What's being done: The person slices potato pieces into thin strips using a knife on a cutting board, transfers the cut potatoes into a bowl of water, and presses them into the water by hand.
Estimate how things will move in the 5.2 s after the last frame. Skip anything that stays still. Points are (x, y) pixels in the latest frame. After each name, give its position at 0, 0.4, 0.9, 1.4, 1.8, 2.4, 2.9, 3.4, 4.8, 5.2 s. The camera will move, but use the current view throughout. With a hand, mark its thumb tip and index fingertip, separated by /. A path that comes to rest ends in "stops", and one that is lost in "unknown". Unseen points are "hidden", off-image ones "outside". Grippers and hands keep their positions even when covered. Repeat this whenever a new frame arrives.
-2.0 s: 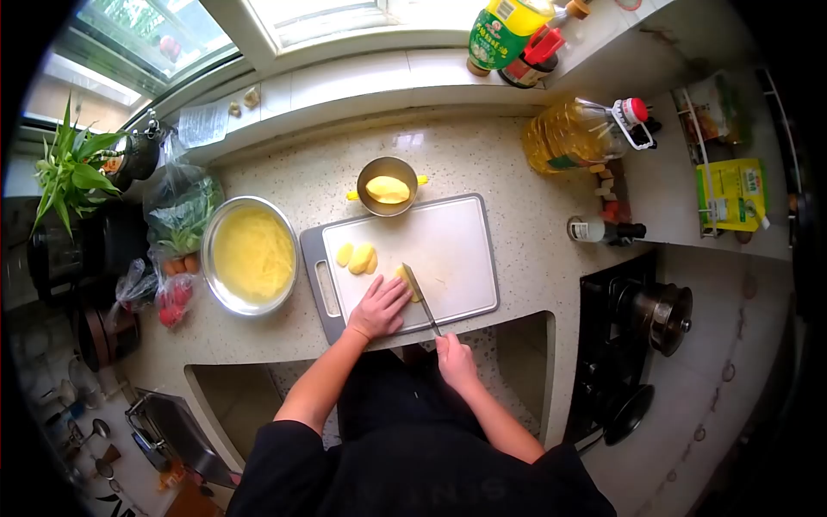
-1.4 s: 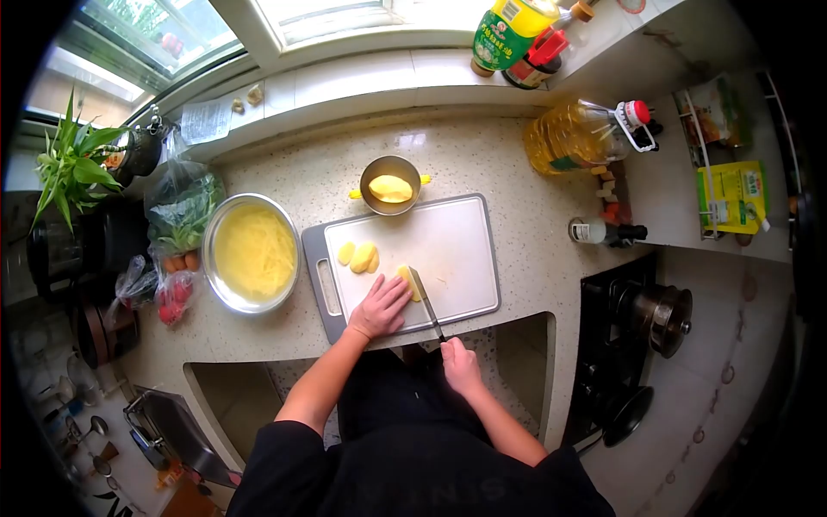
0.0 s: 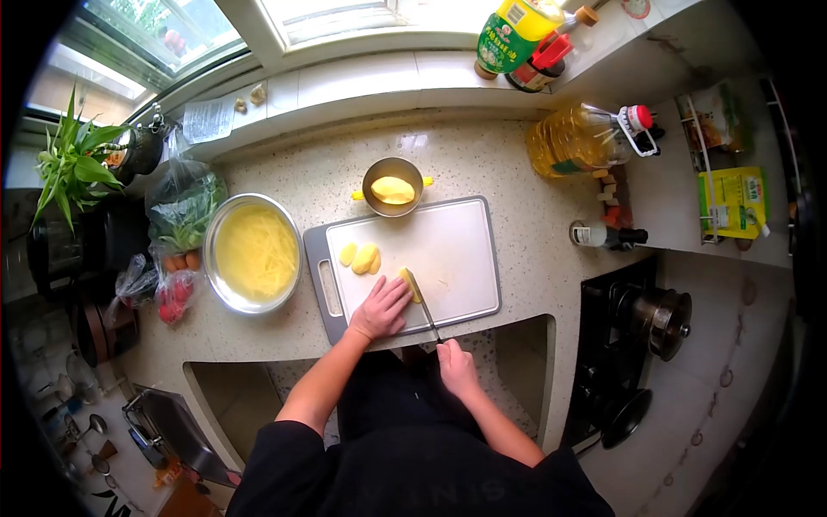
kitchen cleaver: (424, 304) (422, 303) (425, 305) (422, 308) (422, 306) (423, 308) (421, 308) (424, 298) (268, 280) (266, 289)
left hand: (401, 316)/(411, 291) (400, 317)/(412, 292) (399, 318)/(410, 293) (400, 318)/(410, 293) (399, 318)/(410, 294) (399, 318)/(409, 293) (399, 318)/(409, 294) (399, 318)/(409, 293) (268, 327)/(252, 299) (265, 310)/(249, 285)
right hand: (440, 345)/(444, 350) (438, 343)/(444, 348) (441, 345)/(444, 352) (439, 348)/(444, 353) (437, 348)/(443, 352) (437, 349)/(443, 354) (435, 349)/(442, 354) (433, 340)/(439, 345) (308, 315)/(319, 299) (299, 319)/(312, 304)

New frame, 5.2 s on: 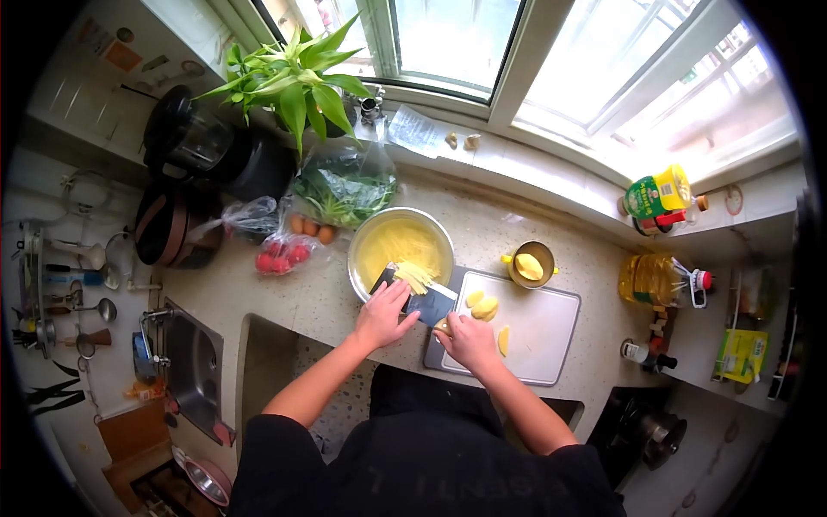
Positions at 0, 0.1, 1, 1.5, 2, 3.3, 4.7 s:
kitchen cleaver: (420, 297) (421, 298) (498, 317) (520, 355) (512, 358) (510, 358) (515, 353)
left hand: (417, 314)/(408, 287) (419, 308)/(409, 282) (431, 349)/(436, 327) (490, 351)/(506, 339) unknown
right hand: (438, 333)/(456, 325) (436, 334)/(453, 326) (503, 360)/(499, 366) (520, 393)/(514, 400) (514, 394)/(512, 399) stops

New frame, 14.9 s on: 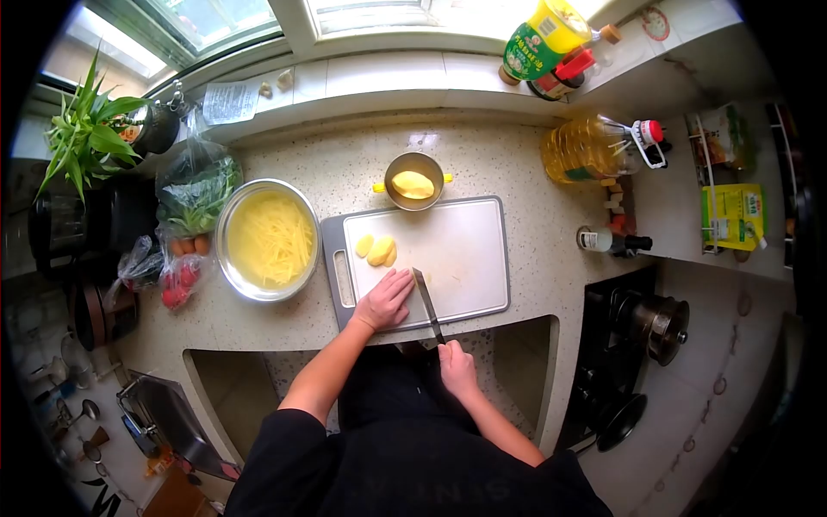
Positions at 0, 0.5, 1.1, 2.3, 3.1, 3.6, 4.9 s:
kitchen cleaver: (428, 302) (427, 302) (460, 302) (316, 298) (267, 299) (414, 271) (517, 295)
stack of potato slices: hidden hidden (464, 279) (288, 277) hidden hidden hidden
left hand: (403, 304)/(413, 280) (403, 303)/(413, 281) (411, 295)/(415, 285) (279, 307)/(273, 300) (221, 263)/(210, 241) (266, 278)/(264, 266) (458, 277)/(456, 275)
right hand: (440, 345)/(447, 352) (441, 343)/(448, 352) (465, 351)/(485, 348) (355, 336)/(370, 318) (297, 332)/(310, 316) (417, 319)/(422, 321) (516, 336)/(515, 341)

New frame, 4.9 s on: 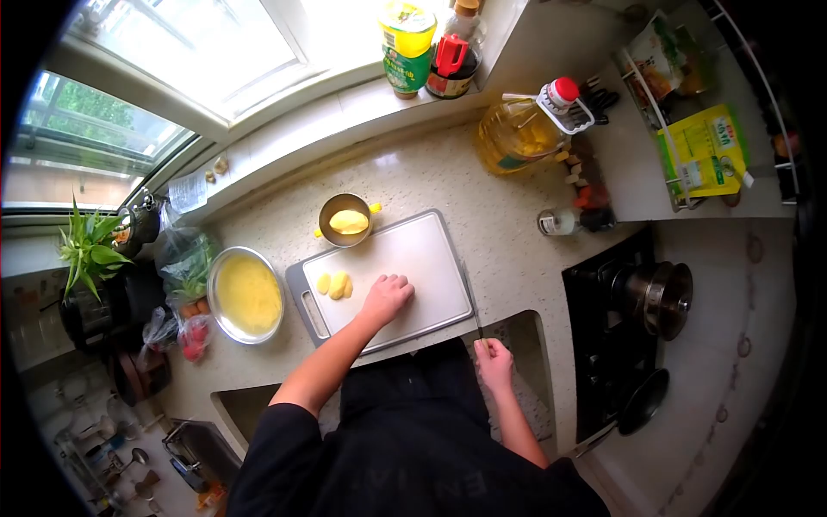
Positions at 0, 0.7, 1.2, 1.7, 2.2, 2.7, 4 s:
kitchen cleaver: (473, 301) (413, 291) (387, 296) (404, 297) (422, 301) (434, 299) (400, 312)
peeled potato chunk: (340, 283) (340, 283) (340, 283) (344, 284) (346, 286) hidden (383, 293)
left hand: (409, 295)/(406, 294) (257, 306)/(254, 307) (241, 307)/(239, 305) (341, 298)/(335, 277) (344, 296)/(337, 279) (383, 303)/(387, 295) (382, 295)/(378, 307)
right hand: (478, 342)/(479, 346) (430, 336)/(435, 338) (408, 338)/(413, 342) (419, 343)/(424, 345) (435, 346)/(442, 349) (449, 342)/(453, 348) (420, 348)/(430, 351)

